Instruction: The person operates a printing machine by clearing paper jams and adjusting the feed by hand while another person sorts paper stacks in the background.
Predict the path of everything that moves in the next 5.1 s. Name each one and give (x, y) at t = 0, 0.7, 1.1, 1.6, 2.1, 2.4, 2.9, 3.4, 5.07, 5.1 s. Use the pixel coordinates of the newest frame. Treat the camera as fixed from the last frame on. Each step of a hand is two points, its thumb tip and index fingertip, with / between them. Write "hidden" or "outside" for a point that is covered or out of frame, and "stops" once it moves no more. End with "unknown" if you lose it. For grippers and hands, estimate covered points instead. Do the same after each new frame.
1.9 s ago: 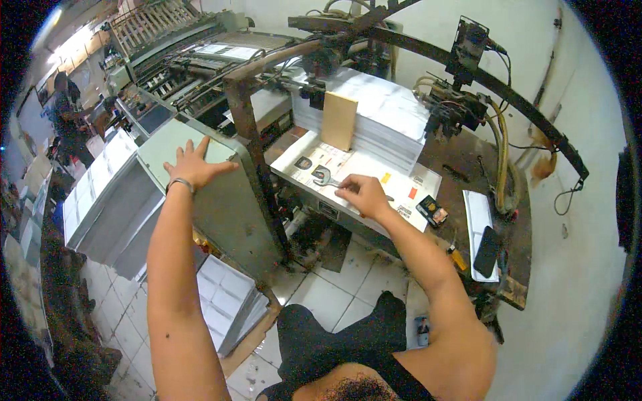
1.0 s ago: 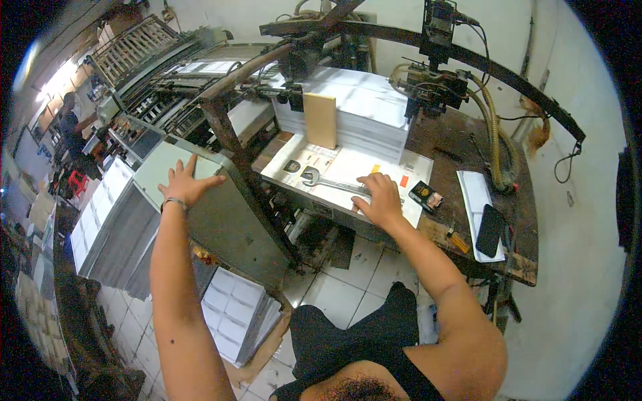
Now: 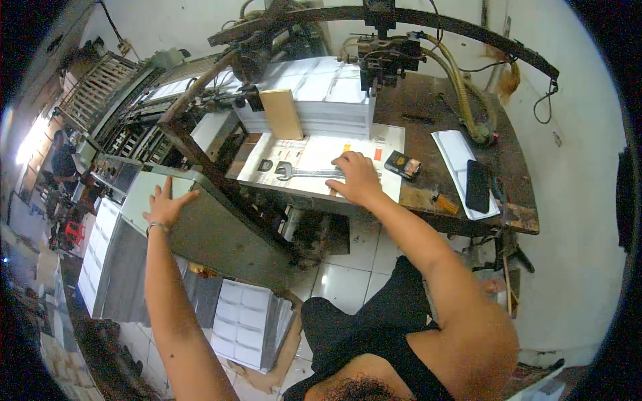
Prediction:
right hand: (330, 184)/(335, 164) (331, 183)/(337, 164) (332, 181)/(338, 164) (333, 181)/(338, 164) (339, 178)/(343, 159) (342, 173)/(344, 155) (343, 171)/(346, 152) (343, 171)/(346, 152) (338, 177)/(342, 158) (338, 178)/(342, 158)

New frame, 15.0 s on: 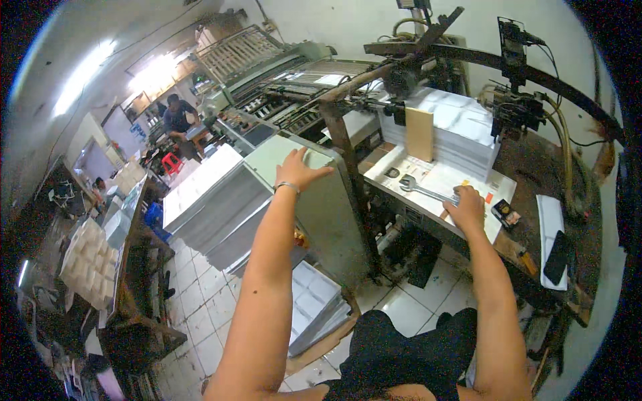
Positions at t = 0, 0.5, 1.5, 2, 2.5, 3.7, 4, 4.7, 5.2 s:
left hand: (331, 173)/(303, 148) (330, 172)/(303, 148) (308, 161)/(289, 144) (298, 161)/(281, 147) (323, 170)/(297, 148) (339, 169)/(311, 147) stops
right hand: (447, 205)/(457, 191) (446, 205)/(456, 192) (439, 199)/(450, 189) (437, 195)/(449, 183) (441, 203)/(452, 190) (452, 203)/(461, 189) stops

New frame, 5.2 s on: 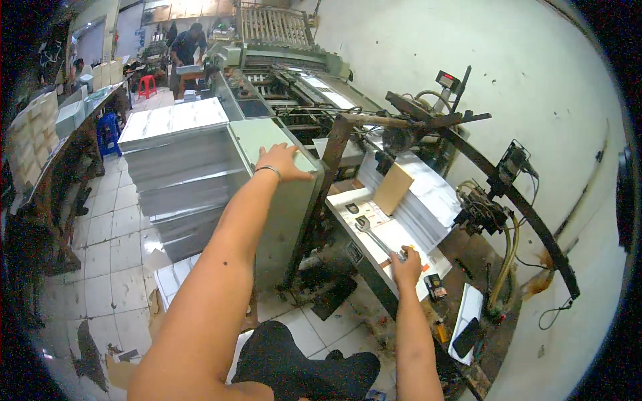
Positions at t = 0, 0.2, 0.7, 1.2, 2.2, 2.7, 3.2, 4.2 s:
right hand: (390, 254)/(403, 249) (390, 255)/(402, 250) (388, 257)/(401, 251) (387, 257)/(400, 252) (385, 257)/(399, 251) (386, 259)/(401, 249) (388, 258)/(405, 247) (389, 258)/(414, 239)

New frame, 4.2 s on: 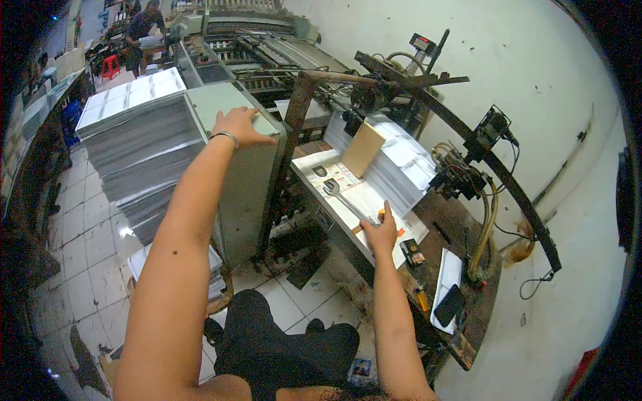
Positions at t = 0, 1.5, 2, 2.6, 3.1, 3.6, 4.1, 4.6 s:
left hand: (272, 144)/(256, 110) (272, 145)/(256, 110) (272, 145)/(256, 110) (273, 144)/(256, 110) (272, 145)/(255, 111) (271, 144)/(255, 112) (262, 137)/(248, 109) (256, 132)/(244, 106)
right hand: (361, 223)/(387, 202) (362, 223)/(379, 209) (362, 223)/(378, 209) (362, 223)/(378, 209) (361, 223)/(378, 209) (337, 251)/(355, 227) (308, 359)/(332, 341) (311, 354)/(330, 338)

